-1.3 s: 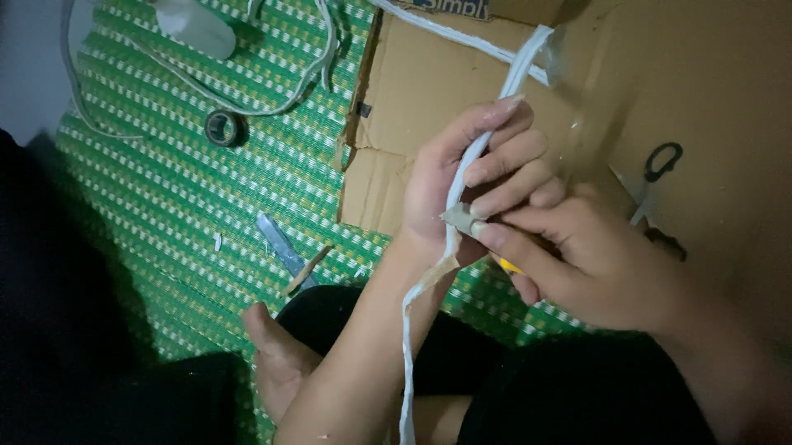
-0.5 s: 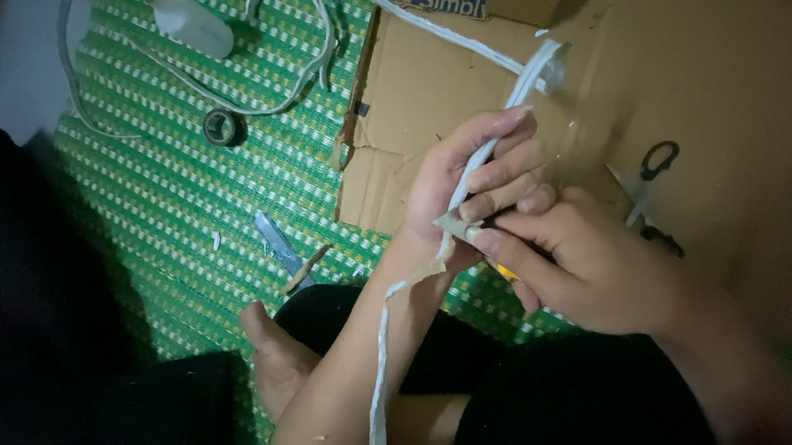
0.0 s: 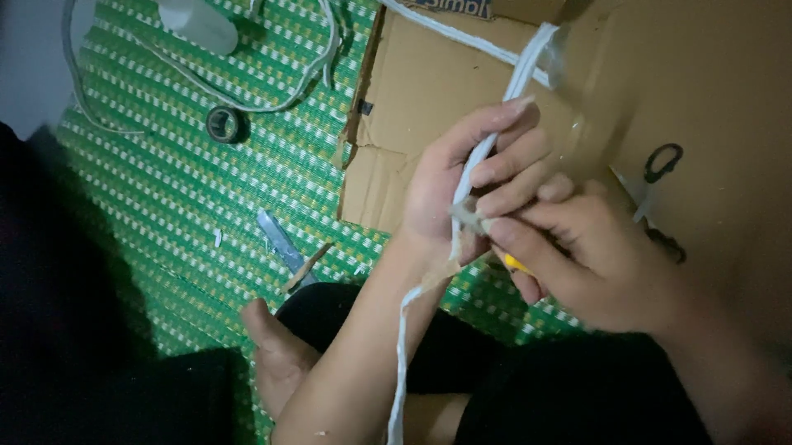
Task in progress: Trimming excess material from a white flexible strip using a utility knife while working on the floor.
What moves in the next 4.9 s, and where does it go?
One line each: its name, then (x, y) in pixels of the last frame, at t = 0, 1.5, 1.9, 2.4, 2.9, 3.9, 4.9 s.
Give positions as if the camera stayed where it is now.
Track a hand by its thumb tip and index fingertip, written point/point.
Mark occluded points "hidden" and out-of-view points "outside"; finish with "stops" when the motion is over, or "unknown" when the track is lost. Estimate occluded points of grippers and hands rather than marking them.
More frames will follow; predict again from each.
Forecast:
long white flexible strip: (471, 163) (446, 157) (436, 152) (433, 158) (419, 160) (472, 154) (458, 155)
yellow and black utility knife: (515, 262) (486, 273) (478, 273) (472, 279) (510, 255) (546, 239) (554, 237)
left hand: (514, 109)/(481, 148) (462, 96)/(445, 130) (438, 83)/(436, 116) (430, 86)/(430, 119) (424, 81)/(419, 107) (452, 67)/(491, 125) (460, 62)/(463, 127)
right hand: (504, 237)/(516, 285) (474, 243)/(492, 296) (463, 239)/(476, 290) (460, 240)/(472, 297) (454, 293)/(465, 267) (495, 210)/(493, 212) (556, 161)/(511, 218)

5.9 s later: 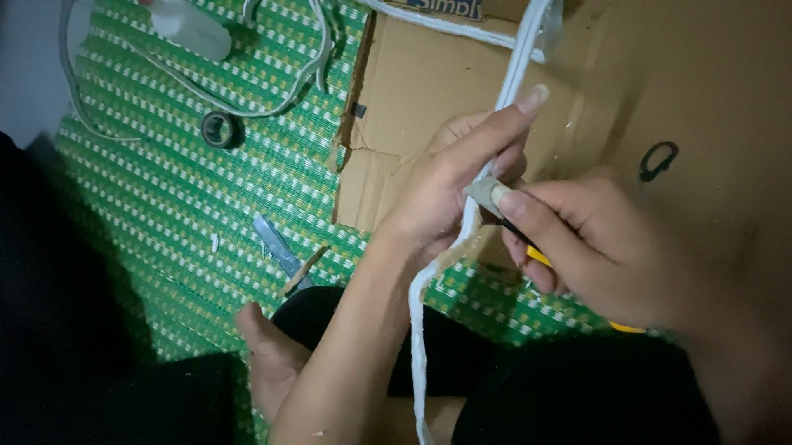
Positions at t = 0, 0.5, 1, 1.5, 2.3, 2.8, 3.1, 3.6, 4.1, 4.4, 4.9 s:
long white flexible strip: (485, 169) (486, 171) (486, 164) (486, 163) (484, 160) (490, 169) (501, 167) (485, 159) (460, 150) (460, 149) (445, 151)
yellow and black utility knife: (537, 252) (541, 253) (535, 252) (533, 261) (520, 264) (522, 266) (527, 271) (539, 248) (539, 233) (544, 225) (539, 221)
left hand: (523, 106)/(494, 173) (528, 110)/(492, 180) (515, 103)/(494, 168) (519, 99)/(533, 136) (506, 86)/(490, 160) (524, 111)/(492, 163) (529, 115)/(507, 163) (467, 74)/(489, 125) (428, 61)/(453, 134) (415, 60)/(460, 123) (390, 59)/(439, 119)
right hand: (508, 207)/(522, 273) (514, 211)/(528, 272) (517, 203)/(522, 263) (515, 205)/(521, 277) (502, 208)/(510, 274) (498, 220)/(515, 284) (500, 228)/(521, 297) (485, 297)/(483, 271) (475, 256)/(491, 264) (482, 243)/(478, 232) (486, 244)/(487, 227)

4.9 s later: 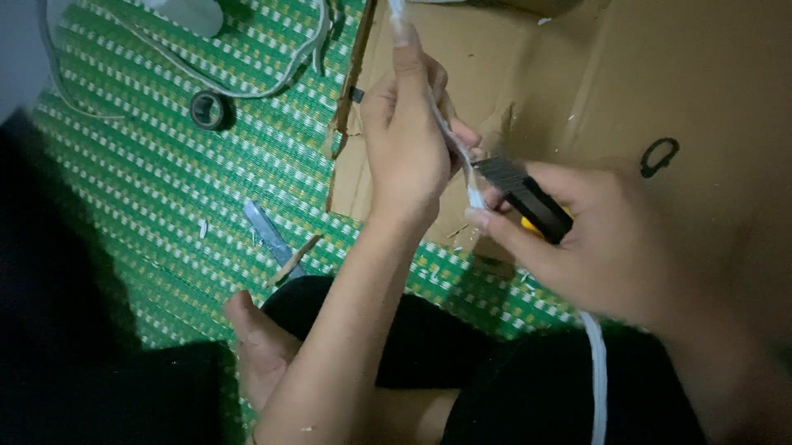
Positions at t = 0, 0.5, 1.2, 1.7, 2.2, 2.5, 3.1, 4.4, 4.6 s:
long white flexible strip: (449, 136) (462, 154) (478, 118) (449, 119) (468, 131) (467, 131) (469, 138) (491, 150) (488, 147)
yellow and black utility knife: (542, 210) (559, 177) (558, 196) (558, 219) (528, 218) (525, 219) (517, 242) (533, 251) (531, 246)
left hand: (396, 37)/(443, 103) (417, 32)/(448, 110) (408, 36)/(457, 86) (450, 59)/(466, 109) (472, 81)/(514, 132) (476, 80)/(491, 148) (490, 76)/(486, 132) (518, 103)/(504, 153) (518, 98)/(500, 150)
right hand: (487, 233)/(489, 216) (517, 173)/(525, 166) (507, 195)/(526, 177) (567, 144)/(513, 210) (507, 188)/(493, 196) (507, 185)/(500, 214) (495, 200)/(486, 224) (505, 204)/(516, 261) (508, 195)/(511, 249)

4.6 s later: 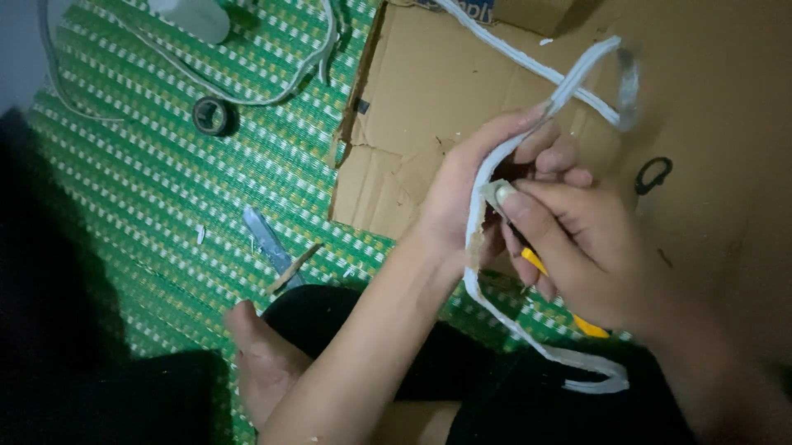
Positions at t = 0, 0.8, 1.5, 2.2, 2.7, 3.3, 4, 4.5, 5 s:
long white flexible strip: (495, 157) (499, 154) (491, 156) (492, 160) (485, 156) (479, 153) (484, 159) (434, 126) (415, 129)
yellow and black utility knife: (535, 257) (536, 251) (526, 259) (511, 261) (517, 263) (504, 251) (503, 253) (499, 378) (449, 377)
left hand: (527, 110)/(507, 161) (529, 106)/(511, 157) (525, 112)/(502, 160) (523, 114)/(513, 154) (514, 110)/(501, 144) (506, 106)/(481, 148) (503, 121)/(491, 149) (441, 70)/(445, 96) (392, 54)/(410, 82)
right hand: (513, 205)/(515, 259) (516, 210)/(516, 255) (503, 212)/(511, 264) (494, 224)/(504, 267) (496, 217)/(505, 261) (491, 221)/(496, 241) (493, 225)/(506, 264) (472, 429)/(498, 415) (427, 424)/(424, 404)

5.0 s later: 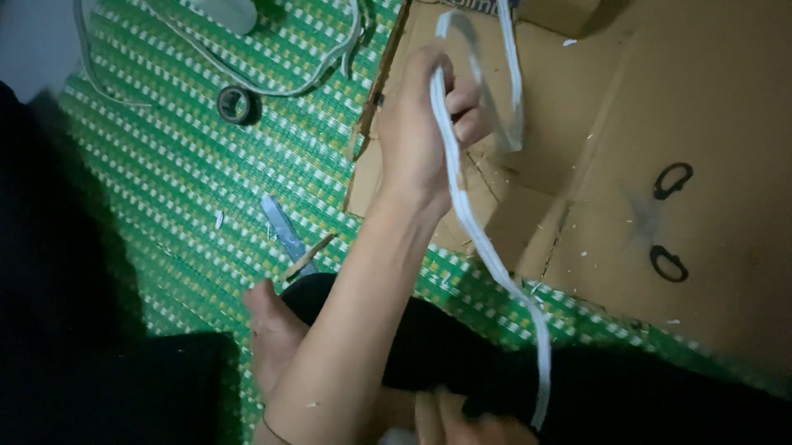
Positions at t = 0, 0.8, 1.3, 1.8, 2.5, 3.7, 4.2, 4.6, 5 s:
long white flexible strip: (445, 126) (457, 132) (460, 125) (459, 119) (483, 129) (491, 140) (487, 146) (494, 144) (544, 135)
yellow and black utility knife: (466, 371) (413, 372) (416, 372) (430, 358) (566, 227) (566, 220) (554, 236) (551, 218) (597, 199)
left hand: (429, 55)/(443, 81) (449, 56)/(462, 86) (452, 58)/(466, 87) (446, 54)/(463, 84) (463, 83)/(487, 100) (480, 72)/(498, 109) (446, 79)/(480, 108) (462, 73)/(491, 107) (519, 80)/(536, 138)
right hand: (438, 422)/(436, 403) (408, 391)/(400, 332) (412, 393)/(406, 323) (425, 390)/(416, 339) (497, 217)/(516, 184) (494, 225)/(512, 196) (523, 213)/(523, 172) (528, 218)/(524, 186) (560, 171)/(560, 174)

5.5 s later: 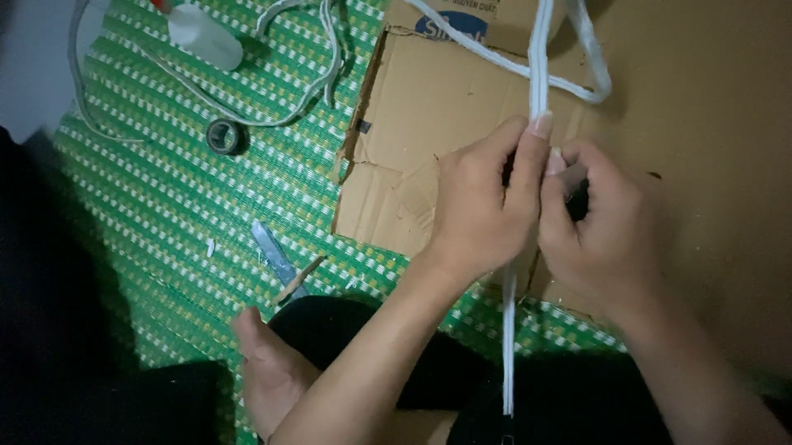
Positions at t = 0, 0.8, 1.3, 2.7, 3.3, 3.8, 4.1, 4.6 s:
long white flexible strip: (540, 130) (527, 124) (514, 136) (588, 160) (594, 164) (580, 167) (571, 169) (575, 173)
yellow and black utility knife: (575, 200) (587, 202) (625, 200) (647, 180) (645, 167) (636, 167) (624, 178) (626, 184)
left hand: (541, 135)/(543, 162) (520, 140)/(539, 176) (506, 104)/(503, 172) (567, 158)/(557, 220) (574, 161)/(591, 219) (564, 150)/(582, 199) (563, 147)/(574, 194) (567, 154)/(554, 208)
right hand: (553, 170)/(555, 171) (556, 173)/(552, 186) (579, 158)/(595, 203) (633, 123)/(615, 138) (613, 141)/(608, 150) (604, 135)/(597, 142) (598, 140)/(593, 157) (697, 115)/(603, 163)

